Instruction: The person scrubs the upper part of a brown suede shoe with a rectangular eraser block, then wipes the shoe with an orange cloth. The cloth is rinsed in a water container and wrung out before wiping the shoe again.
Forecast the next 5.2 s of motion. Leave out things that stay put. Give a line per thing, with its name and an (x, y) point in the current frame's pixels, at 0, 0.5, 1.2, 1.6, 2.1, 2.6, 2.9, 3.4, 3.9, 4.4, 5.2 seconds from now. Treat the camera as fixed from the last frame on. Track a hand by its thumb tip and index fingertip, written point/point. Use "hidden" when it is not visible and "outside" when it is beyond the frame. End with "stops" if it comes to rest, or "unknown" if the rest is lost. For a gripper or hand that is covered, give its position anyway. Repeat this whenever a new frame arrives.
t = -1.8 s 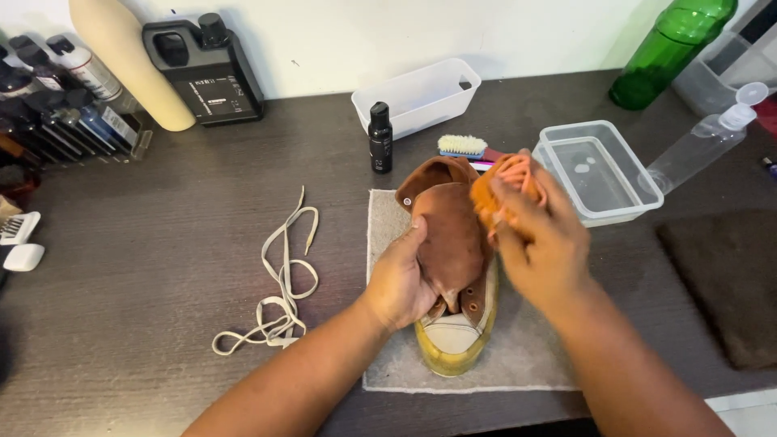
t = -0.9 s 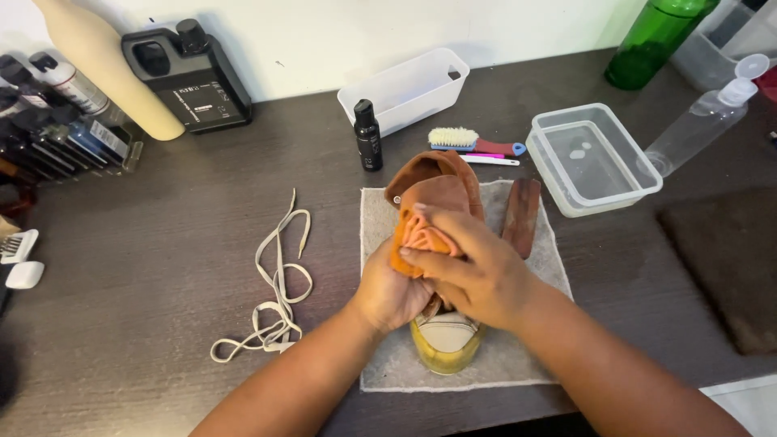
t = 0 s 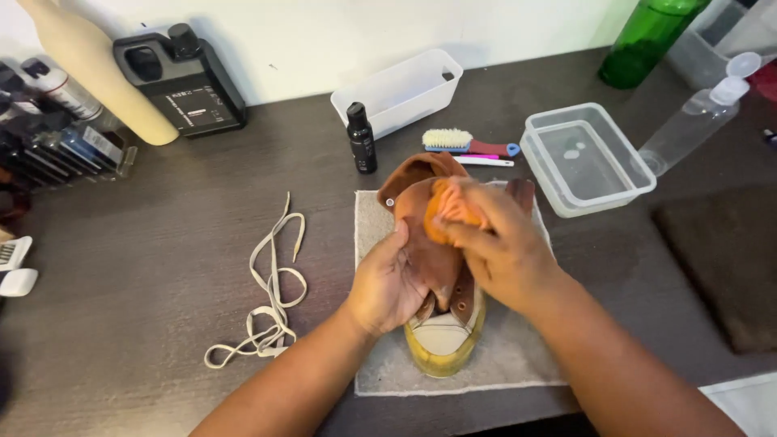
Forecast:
orange cloth: (454, 209) (422, 238) (459, 234) (517, 174) (450, 218) (538, 195) (538, 196) (448, 229) (500, 253) (521, 238) (519, 245)
left hand: (403, 210)/(451, 225) (420, 229)/(446, 230) (418, 231)/(439, 231) (415, 230)/(437, 223) (411, 220)/(440, 213) (403, 221)/(434, 219) (404, 225)/(435, 219) (403, 225)/(456, 206) (491, 344)/(504, 251) (450, 270)/(456, 231) (476, 301)/(474, 262)
right hand: (459, 230)/(442, 225) (422, 262)/(407, 254) (440, 255)/(448, 210) (518, 208)/(506, 177) (452, 238)/(432, 227) (559, 190)/(585, 143) (571, 189)/(584, 147) (483, 270)/(455, 189) (466, 302)/(493, 194) (495, 229)/(501, 195) (493, 229)/(502, 206)

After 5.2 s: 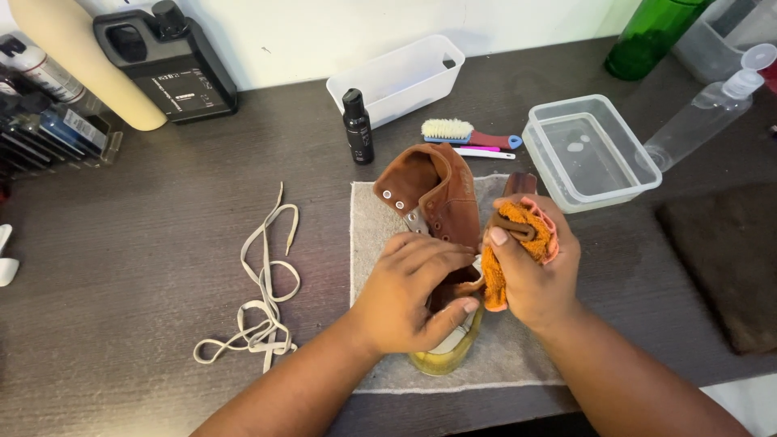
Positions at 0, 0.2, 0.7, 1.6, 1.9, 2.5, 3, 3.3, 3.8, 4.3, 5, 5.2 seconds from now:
orange cloth: (520, 243) (517, 244) (514, 248) (510, 232) (521, 228) (509, 244) (527, 205) (538, 204) (435, 289) (475, 223) (497, 239) (437, 291)
left hand: (475, 302)/(473, 261) (475, 301)/(473, 262) (474, 299)/(471, 267) (451, 270)/(447, 269) (436, 255)/(433, 244) (474, 281)/(480, 303) (469, 275)/(494, 271) (417, 221)/(433, 212) (405, 215)/(421, 214) (406, 220)/(424, 221) (398, 219)/(417, 220) (404, 220)/(418, 223)
right hand: (493, 226)/(502, 202) (490, 230)/(500, 204) (491, 235)/(499, 210) (507, 217)/(507, 182) (541, 229)/(538, 169) (492, 249)/(505, 194) (514, 184)/(532, 156) (566, 180)/(576, 150) (422, 323)/(421, 257) (447, 244)/(459, 223) (443, 260)/(458, 231) (424, 298)/(437, 266)

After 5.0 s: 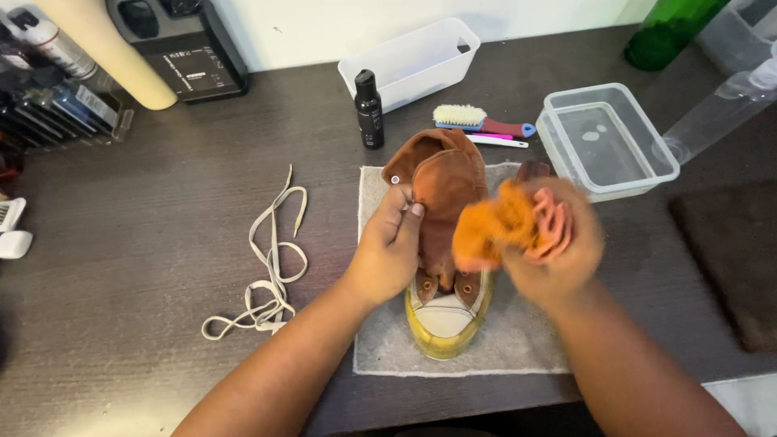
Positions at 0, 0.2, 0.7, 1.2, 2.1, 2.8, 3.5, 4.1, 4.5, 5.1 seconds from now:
orange cloth: (510, 227) (447, 276) (554, 193) (471, 226) (453, 251) (459, 252) (516, 246) (578, 193) (513, 211) (481, 231)
left hand: (410, 203)/(429, 205) (416, 205)/(430, 208) (410, 210)/(424, 202) (434, 218)/(449, 201) (443, 219)/(460, 219) (446, 232)/(464, 230) (433, 221)/(457, 203) (430, 218)/(451, 205) (480, 267)/(470, 244) (464, 249)/(457, 245)
right hand: (454, 246)/(470, 217) (434, 283)/(448, 252) (543, 179)/(569, 166) (453, 254)/(464, 190) (435, 267)/(437, 229) (444, 268)/(446, 229) (507, 252)/(530, 215) (663, 168)/(618, 131) (519, 215)/(555, 165) (468, 272)/(476, 184)

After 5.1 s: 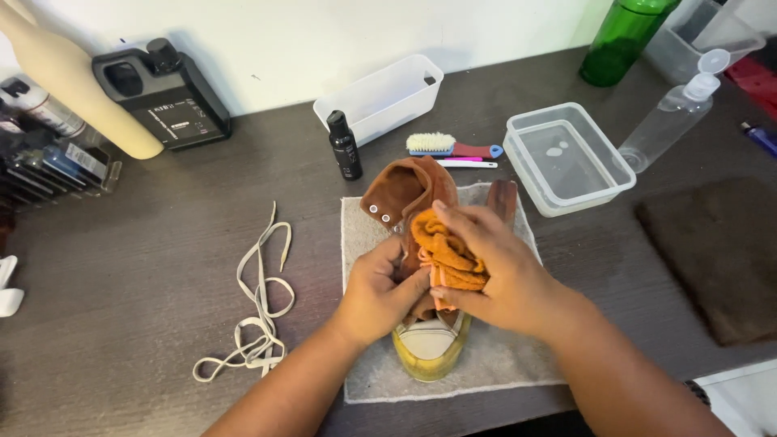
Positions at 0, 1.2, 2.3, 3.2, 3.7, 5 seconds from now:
orange cloth: (447, 252) (589, 93) (575, 89) (597, 113) (586, 125) (577, 133)
left hand: (435, 270)/(429, 267) (427, 262)/(408, 273) (430, 264)/(410, 274) stops
right hand: (440, 292)/(436, 210) (579, 84)/(585, 59) (589, 78)/(587, 55) (576, 72)/(593, 96) (601, 70)/(607, 107) (591, 85)/(583, 123)

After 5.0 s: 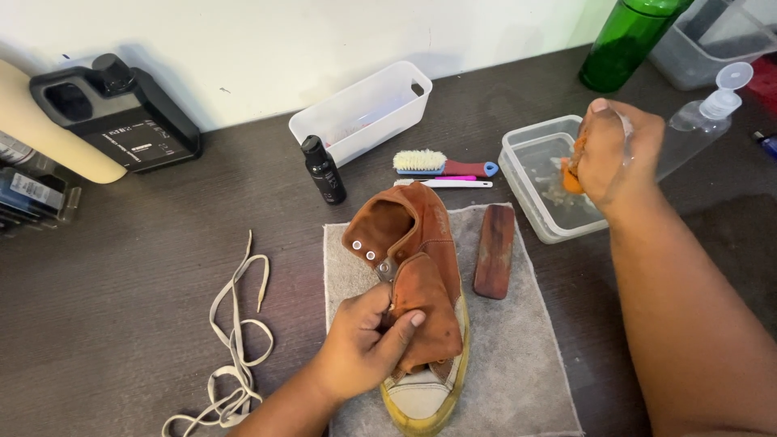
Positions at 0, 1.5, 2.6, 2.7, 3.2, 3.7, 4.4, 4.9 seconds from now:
orange cloth: (580, 160) (584, 116) (569, 116) (572, 116) (556, 120) (572, 116) (580, 122) (578, 123)
right hand: (597, 107)/(587, 148) (558, 105)/(579, 99) (554, 132)/(555, 98) (553, 119)/(569, 94) (521, 147)/(543, 111) (539, 148)/(558, 139) (564, 141)/(580, 139) (532, 136)/(564, 120)

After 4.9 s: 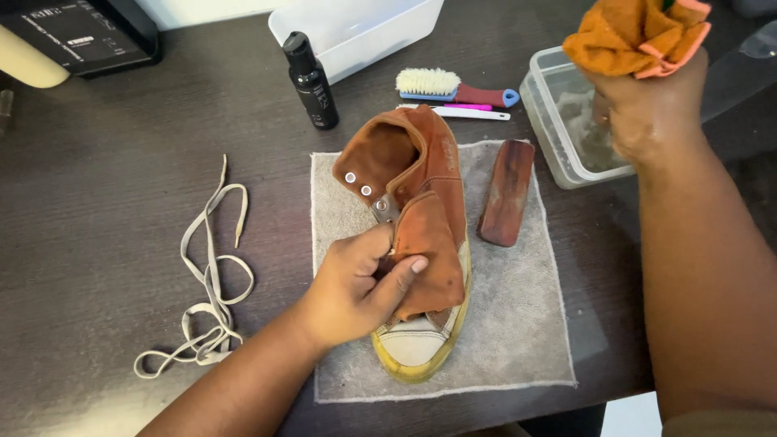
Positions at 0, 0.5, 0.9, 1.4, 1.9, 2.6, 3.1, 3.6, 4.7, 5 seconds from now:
orange cloth: (635, 36) (640, 41) (640, 41) (642, 44) (651, 36) (652, 39) (672, 39) (655, 42) (669, 48) (662, 49)
right hand: (573, 54)/(617, 32) (600, 64)/(624, 59) (614, 55)/(628, 52) (606, 65)/(622, 64) (676, 24)/(627, 29) (598, 56)/outside (615, 51)/(652, 25) (598, 40)/(629, 56) (631, 38)/(641, 55) (625, 34)/(651, 33)

